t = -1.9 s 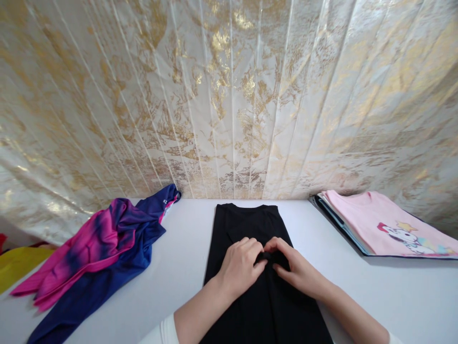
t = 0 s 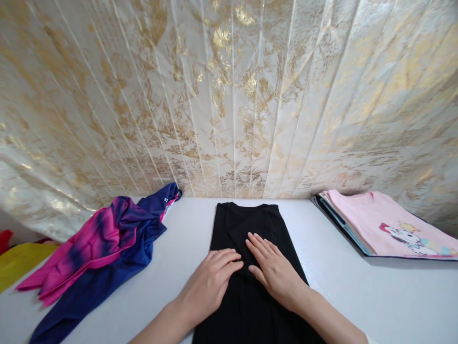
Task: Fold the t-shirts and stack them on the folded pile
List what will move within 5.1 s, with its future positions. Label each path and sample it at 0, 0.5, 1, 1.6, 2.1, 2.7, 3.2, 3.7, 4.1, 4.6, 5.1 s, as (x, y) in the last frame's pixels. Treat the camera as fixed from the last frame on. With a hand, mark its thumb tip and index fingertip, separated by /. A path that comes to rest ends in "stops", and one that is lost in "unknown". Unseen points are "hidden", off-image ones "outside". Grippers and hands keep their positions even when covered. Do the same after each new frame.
black t-shirt: (249, 277) (253, 277) (253, 291) (256, 307) (254, 280) (256, 296) (254, 291) (252, 278) (251, 271) (254, 267) (254, 267)
left hand: (226, 274)/(246, 266) (233, 306)/(255, 292) outside/(249, 307) outside (236, 304)/(246, 273) (251, 312)/(252, 276) (252, 336)/(250, 286) outside/(299, 307) (281, 292)/(274, 255) (256, 252)/(266, 242) (255, 242)/(262, 241)
right hand: (252, 266)/(243, 244) (253, 260)/(244, 241) (237, 267)/(232, 242) (234, 264)/(233, 239) (234, 234)/(234, 216) (258, 290)/(253, 258) (266, 340)/(262, 288) (285, 268)/(269, 250) (279, 241)/(265, 240) (276, 234)/(267, 230) (266, 245)/(264, 241)

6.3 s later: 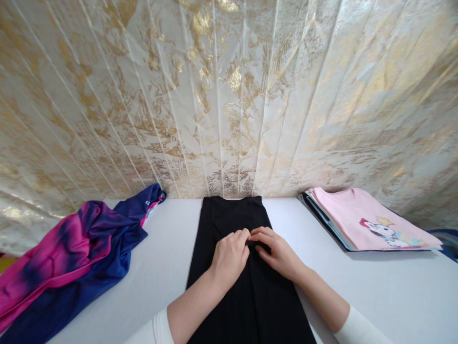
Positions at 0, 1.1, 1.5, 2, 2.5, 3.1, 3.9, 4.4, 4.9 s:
left hand: (243, 245)/(249, 244) (245, 245)/(248, 242) (243, 241)/(246, 235) (244, 241)/(251, 236) (242, 240)/(251, 241) (245, 240)/(249, 242) (243, 242)/(248, 243) (242, 245)/(250, 240) (247, 251)/(252, 249)
right hand: (261, 248)/(248, 243) (260, 248)/(251, 238) (257, 240)/(256, 243) (256, 240)/(254, 243) (256, 242)/(249, 243) (255, 243)/(249, 242) (257, 245)/(250, 238) (253, 248)/(251, 245) (262, 250)/(253, 247)

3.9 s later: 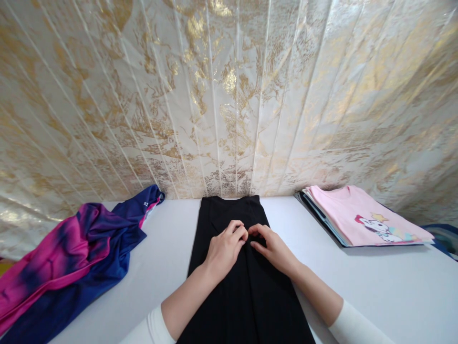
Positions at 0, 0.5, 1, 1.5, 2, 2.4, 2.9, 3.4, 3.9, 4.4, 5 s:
black t-shirt: (240, 274) (241, 274) (240, 274) (240, 272) (237, 268) (236, 265) (235, 269) (235, 267) (236, 261) (235, 272) (237, 263)
left hand: (241, 240)/(245, 241) (240, 243)/(248, 238) (245, 249)/(249, 247) (256, 268)/(256, 246) (266, 294)/(262, 253) (267, 301)/(265, 260) (218, 259)/(230, 239) (219, 277)/(228, 252) (254, 257)/(256, 234) (264, 289)/(262, 255) (275, 256)/(269, 232)
right hand: (254, 243)/(248, 236) (251, 246)/(248, 243) (259, 248)/(250, 245) (264, 236)/(254, 238) (264, 222)/(253, 212) (235, 220)/(237, 207) (231, 231)/(226, 215) (226, 243)/(223, 227) (254, 218)/(251, 206) (264, 222)/(257, 211) (257, 198)/(252, 202)

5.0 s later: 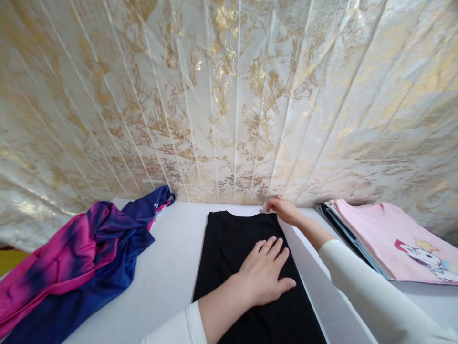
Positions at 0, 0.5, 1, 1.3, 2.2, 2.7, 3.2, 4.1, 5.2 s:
black t-shirt: (250, 283) (249, 284) (250, 283) (249, 282) (246, 281) (247, 282) (247, 283) (246, 284) (248, 304)
left hand: (299, 284)/(290, 252) (302, 289)/(292, 253) (279, 261)/(270, 236) (258, 255)/(250, 231) (206, 215)/(211, 206) (225, 222)/(236, 214) (274, 273)/(274, 245) (250, 244)/(245, 220) (244, 286)/(242, 253)
right hand: (274, 208)/(268, 212) (277, 214)/(270, 216) (273, 219)/(262, 212) (251, 230)/(249, 220) (226, 262)/(224, 234) (233, 254)/(228, 231) (274, 225)/(262, 218) (282, 215)/(278, 204) (242, 275)/(238, 249)

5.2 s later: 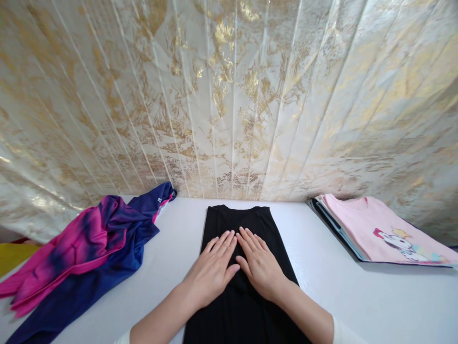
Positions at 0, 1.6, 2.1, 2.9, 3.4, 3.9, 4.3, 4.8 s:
black t-shirt: (243, 280) outside (247, 323) (246, 285) (245, 277) (245, 275) (247, 270) (245, 266)
left hand: (240, 266)/(239, 239) outside (263, 278)/(268, 253) (283, 296)/(282, 265) (282, 296)/(283, 266) (282, 299)/(284, 266) (276, 247)/(274, 231) (272, 242)/(270, 225)
right hand: (238, 257)/(236, 236) (247, 273)/(235, 249) outside/(270, 324) (275, 241)/(266, 225) (266, 227)/(256, 216) (262, 214)/(256, 206) (280, 214)/(269, 205) (274, 211)/(266, 211)

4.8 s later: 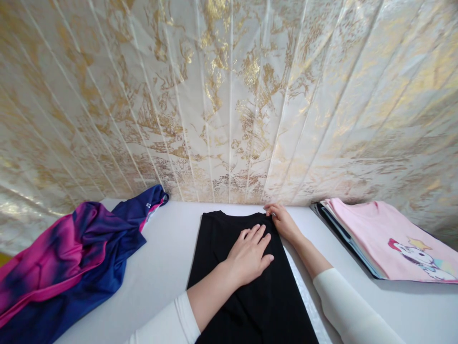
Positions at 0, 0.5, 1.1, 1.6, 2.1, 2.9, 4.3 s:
black t-shirt: (243, 284) (243, 281) (243, 279) (242, 277) (244, 285) (241, 282) (238, 275)
left hand: (274, 256)/(271, 236) (274, 259)/(266, 232) (274, 259)/(265, 230) (265, 243)/(257, 220) (216, 227)/(214, 213) (220, 235)/(215, 219) (285, 284)/(284, 253)
right hand: (276, 217)/(266, 218) (270, 214)/(266, 216) (272, 212)/(268, 209) (266, 213)/(263, 209) (262, 243)/(259, 227) (251, 265)/(251, 238) (269, 215)/(267, 215)

